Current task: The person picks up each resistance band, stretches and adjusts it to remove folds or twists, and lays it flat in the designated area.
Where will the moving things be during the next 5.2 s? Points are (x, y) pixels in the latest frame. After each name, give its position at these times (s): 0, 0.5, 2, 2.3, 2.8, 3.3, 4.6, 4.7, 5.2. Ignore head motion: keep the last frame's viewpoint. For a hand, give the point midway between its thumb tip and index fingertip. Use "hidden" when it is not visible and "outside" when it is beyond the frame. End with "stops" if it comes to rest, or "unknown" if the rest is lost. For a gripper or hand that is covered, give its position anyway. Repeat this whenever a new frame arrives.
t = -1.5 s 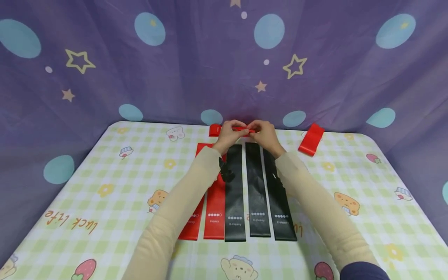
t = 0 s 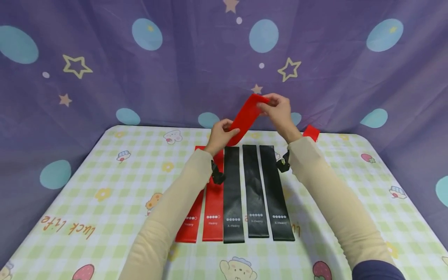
red resistance band: (246, 118) (253, 115) (268, 123) (268, 132) (273, 148) (280, 166) (289, 191) stops
left hand: (234, 128) (224, 134) (222, 139) (226, 154) (238, 180) (263, 211) (290, 238) (291, 239) (296, 242)
right hand: (253, 102) (269, 95) (302, 99) (301, 103) (296, 110) (288, 119) (280, 145) stops

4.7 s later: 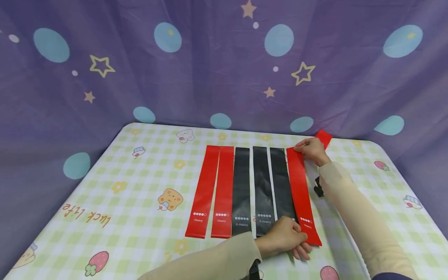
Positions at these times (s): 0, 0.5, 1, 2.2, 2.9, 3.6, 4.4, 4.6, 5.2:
red resistance band: (323, 138) (323, 138) (323, 138) (319, 142) (313, 145) (308, 144) (287, 150) (287, 151) (277, 159)
left hand: (300, 239) (305, 243) (307, 245) (292, 205) (292, 192) (288, 175) (273, 156) (271, 161) (266, 162)
right hand: (290, 148) (288, 149) (290, 149) (308, 154) (308, 152) (303, 143) (284, 141) (283, 139) (277, 149)

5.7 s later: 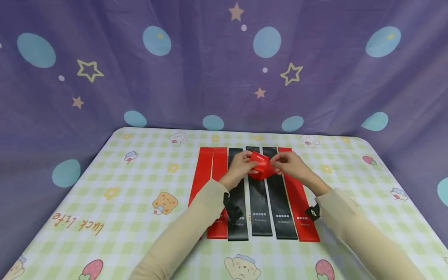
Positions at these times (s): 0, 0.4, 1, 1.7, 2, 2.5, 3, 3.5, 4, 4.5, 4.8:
red resistance band: (261, 166) (255, 166) (260, 168) (270, 172) (271, 175) (275, 176) (285, 180) (294, 180) (307, 182) (314, 186) (315, 187)
left hand: (252, 159) (251, 160) (251, 175) (255, 195) (255, 201) (262, 207) (273, 220) (288, 222) (307, 229) (324, 234) (325, 236)
right hand: (266, 163) (255, 162) (259, 153) (272, 145) (275, 144) (277, 142) (286, 137) (291, 137) (296, 141) (299, 147) (300, 149)

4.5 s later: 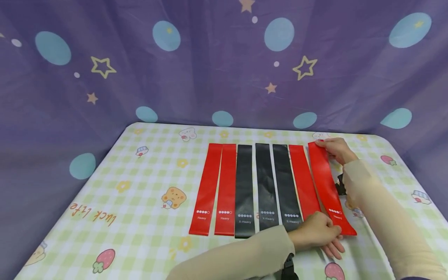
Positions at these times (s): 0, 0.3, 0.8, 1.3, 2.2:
left hand: (335, 237) (337, 239) (341, 244) (346, 253) (307, 210)
right hand: (311, 144) (312, 146) (313, 149) (313, 149) (320, 141)

